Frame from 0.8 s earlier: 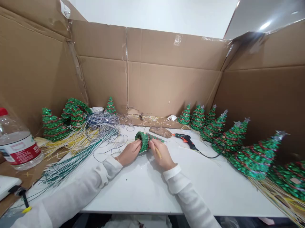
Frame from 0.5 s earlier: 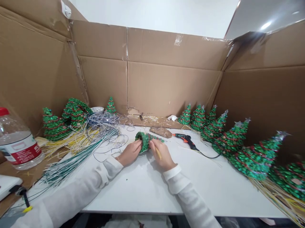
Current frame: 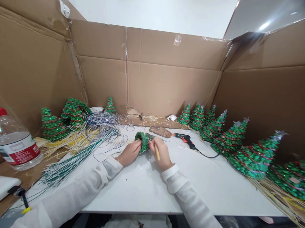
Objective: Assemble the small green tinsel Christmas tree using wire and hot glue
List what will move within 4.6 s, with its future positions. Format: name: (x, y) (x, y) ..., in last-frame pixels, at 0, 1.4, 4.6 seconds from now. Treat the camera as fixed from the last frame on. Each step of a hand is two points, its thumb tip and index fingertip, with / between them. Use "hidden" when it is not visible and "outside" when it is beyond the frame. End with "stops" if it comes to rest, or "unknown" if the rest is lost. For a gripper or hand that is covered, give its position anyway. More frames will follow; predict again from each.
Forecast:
wooden-handled awl: (157, 151) (160, 144) (167, 189)
right hand: (151, 141)/(152, 147) (159, 143)/(159, 141) (147, 176)/(143, 174)

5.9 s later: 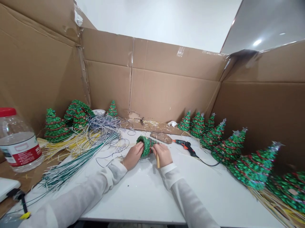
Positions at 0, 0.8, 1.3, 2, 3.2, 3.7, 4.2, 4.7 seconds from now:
wooden-handled awl: (157, 157) (154, 159) (154, 154) (185, 143) (173, 147) (174, 147) (187, 144) (161, 149)
black and orange hot glue gun: (185, 145) (185, 145) (185, 145) (183, 140) (163, 137) (166, 136) (184, 144) (186, 146)
right hand: (151, 147)/(153, 151) (150, 147)/(150, 149) (150, 145)/(152, 148) (185, 144)/(188, 141) (167, 143)/(173, 143) (170, 142)/(174, 143) (185, 145)/(191, 143) (155, 146)/(159, 147)

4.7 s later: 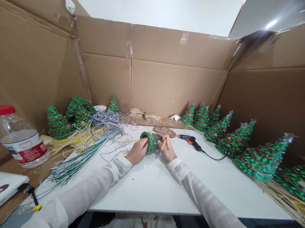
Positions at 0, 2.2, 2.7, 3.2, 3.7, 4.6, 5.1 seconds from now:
wooden-handled awl: (164, 143) (160, 141) (161, 139) (163, 136) (167, 132) (163, 134) (161, 133)
left hand: (148, 142)/(149, 146) (148, 142)/(150, 146) (150, 141)/(152, 143) (152, 142)/(154, 143) (153, 144)/(155, 145) (153, 141)/(155, 140) (153, 141)/(155, 141)

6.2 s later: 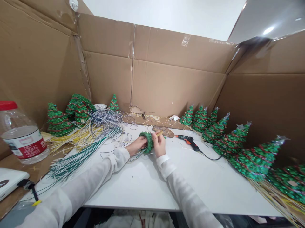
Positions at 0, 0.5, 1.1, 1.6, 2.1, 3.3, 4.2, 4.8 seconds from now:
wooden-handled awl: (159, 134) (177, 137) (172, 139) (171, 139) (172, 139) (168, 145) stops
left hand: (152, 138)/(148, 143) (152, 139)/(147, 143) (149, 138)/(145, 143) (151, 142)/(153, 144) (151, 143)/(154, 144) (153, 144)/(153, 146) (155, 145)/(156, 148) (151, 144)/(151, 148)
right hand: (153, 133)/(153, 137) (176, 139)/(172, 137) (176, 136)/(166, 133) (179, 135)/(170, 134) (176, 135)/(167, 134) (160, 142)/(160, 145) (160, 142)/(160, 145) (159, 143)/(158, 147)

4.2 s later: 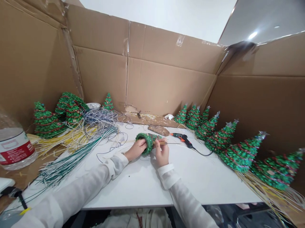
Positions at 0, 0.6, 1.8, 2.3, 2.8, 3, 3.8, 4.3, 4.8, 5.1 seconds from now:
small green tinsel Christmas tree: (148, 142) (148, 142) (147, 141) (148, 141) (147, 141) (147, 141) (147, 140) (147, 140) (145, 137) (144, 136)
left hand: (151, 144)/(153, 146) (148, 143)/(147, 147) (150, 142)/(150, 144) (150, 142)/(151, 144) (151, 143)/(151, 144) (151, 143)/(152, 144) (148, 141)/(146, 145) (147, 141)/(145, 145) (145, 141)/(143, 146) (139, 136)/(140, 138)
right hand: (157, 140)/(157, 143) (155, 142)/(154, 145) (157, 140)/(157, 142) (157, 140)/(156, 143) (157, 141)/(156, 143) (156, 141)/(155, 143) (156, 140)/(155, 142) (155, 140)/(154, 142) (156, 138)/(156, 141) (169, 133)/(165, 140)

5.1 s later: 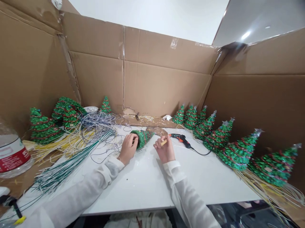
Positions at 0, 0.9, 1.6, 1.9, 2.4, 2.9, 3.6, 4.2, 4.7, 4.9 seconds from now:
wooden-handled awl: (164, 142) (160, 147) (159, 149) (159, 149) (159, 148) (160, 146) (160, 147) (162, 148) (157, 140) (159, 139)
left hand: (137, 138)/(138, 140) (149, 148)/(150, 147) (149, 148)/(148, 149) (149, 148)/(149, 147) (148, 148)/(149, 149) (146, 147)/(148, 150) (147, 149)/(153, 144) (150, 153)/(156, 147) (147, 152)/(151, 154) (150, 154)/(150, 156)
right hand: (167, 134)/(162, 141) (157, 139)/(158, 148) (156, 140)/(157, 149) (157, 139)/(157, 148) (158, 139)/(156, 147) (161, 138)/(160, 145) (159, 139)/(159, 146) (160, 139)/(161, 147) (153, 139)/(156, 141) (154, 140)/(156, 139)

